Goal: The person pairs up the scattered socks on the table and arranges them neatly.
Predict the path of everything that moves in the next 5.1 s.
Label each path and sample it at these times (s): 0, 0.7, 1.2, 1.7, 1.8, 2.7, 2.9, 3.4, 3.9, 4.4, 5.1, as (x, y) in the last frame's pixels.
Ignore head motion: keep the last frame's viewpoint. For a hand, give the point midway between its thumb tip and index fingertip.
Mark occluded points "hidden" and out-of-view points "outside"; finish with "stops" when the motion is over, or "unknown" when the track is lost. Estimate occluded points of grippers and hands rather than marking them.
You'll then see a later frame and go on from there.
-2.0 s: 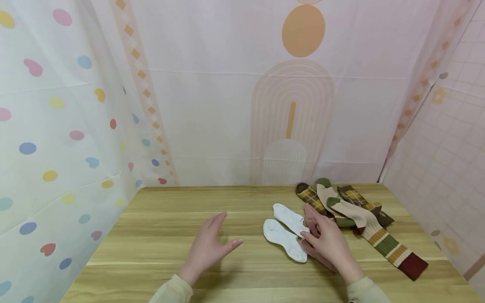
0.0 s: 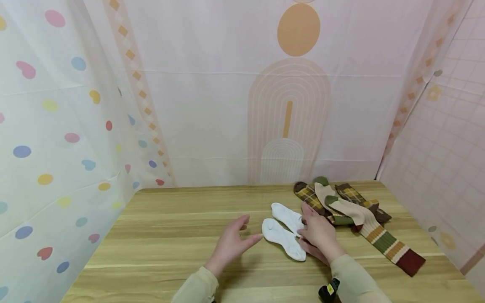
white ankle sock: (289, 218) (290, 218) (290, 217) (290, 217) (290, 217) (290, 218) (289, 218) (287, 218) (285, 218) (283, 217) (278, 213)
left hand: (244, 224) (251, 222) (253, 217) (255, 210) (255, 209) (258, 203) (258, 203) (260, 205) (257, 207) (255, 206) (246, 204)
right hand: (288, 223) (289, 216) (291, 219) (292, 217) (292, 218) (292, 217) (290, 217) (289, 218) (288, 217) (286, 214) (283, 208)

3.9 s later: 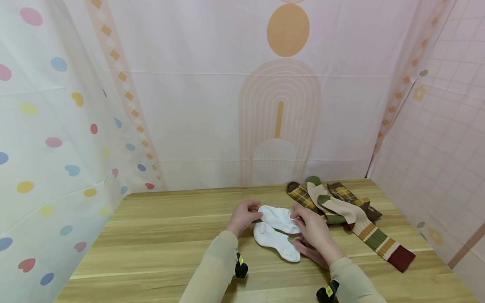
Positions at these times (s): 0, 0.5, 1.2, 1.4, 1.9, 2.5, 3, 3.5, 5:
white ankle sock: (279, 219) (277, 218) (271, 214) (269, 212) (264, 208) (256, 209) (254, 211) (256, 216) (258, 216)
left hand: (250, 208) (248, 208) (239, 206) (237, 207) (231, 204) (224, 205) (223, 208) (223, 210) (238, 220)
right hand: (281, 218) (280, 215) (276, 209) (274, 207) (270, 201) (260, 202) (258, 204) (258, 204) (267, 207)

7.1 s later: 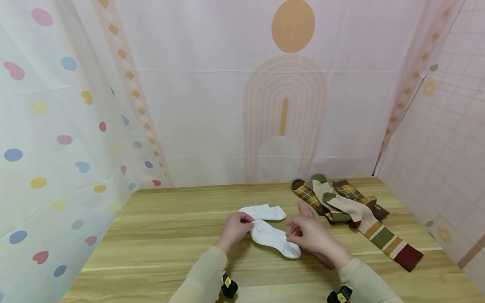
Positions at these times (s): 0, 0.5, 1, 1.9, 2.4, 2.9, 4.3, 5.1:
white ankle sock: (274, 238) (266, 237) (264, 237) (263, 226) (262, 216) (261, 208) stops
left hand: (242, 224) (235, 223) (233, 224) (230, 218) (227, 210) (228, 205) stops
right hand: (275, 231) (271, 233) (269, 239) (271, 223) (271, 210) (272, 202) stops

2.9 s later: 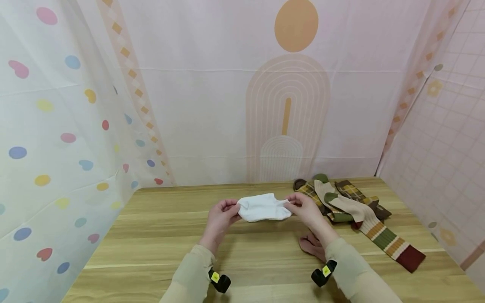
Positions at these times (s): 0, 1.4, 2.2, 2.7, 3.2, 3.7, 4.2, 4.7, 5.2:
left hand: (229, 204) (231, 206) (228, 205) (241, 208) (240, 213) (239, 215) (238, 216) (238, 211) (237, 208)
right hand: (273, 202) (270, 203) (270, 203) (263, 206) (261, 210) (260, 213) (260, 213) (258, 209) (256, 205)

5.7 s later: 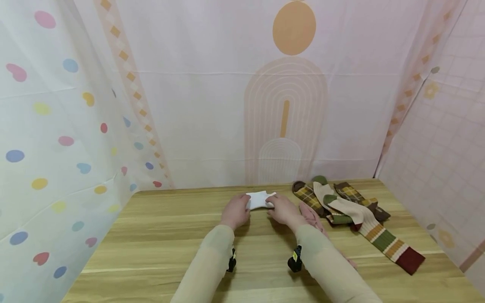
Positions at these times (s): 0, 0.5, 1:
right hand: (256, 206) (259, 201) (271, 206)

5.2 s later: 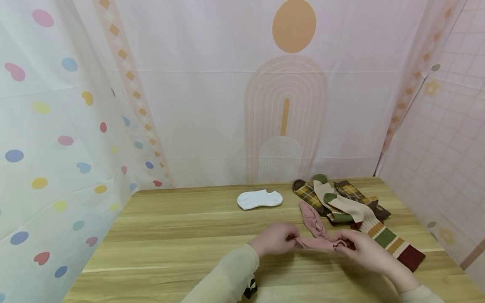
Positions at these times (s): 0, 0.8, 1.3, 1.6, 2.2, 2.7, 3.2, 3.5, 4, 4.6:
pink sock: (318, 244) (302, 230) (295, 229) (291, 229) (279, 224) (271, 221) (265, 221) stops
left hand: (285, 241) (271, 227) (266, 226) (264, 226) (249, 219) (240, 217) (235, 217) (234, 217) (231, 218) (230, 215)
right hand: (320, 243) (307, 223) (297, 223) (291, 222) (284, 215) (274, 214) (268, 215) (267, 215) (269, 214) (285, 210)

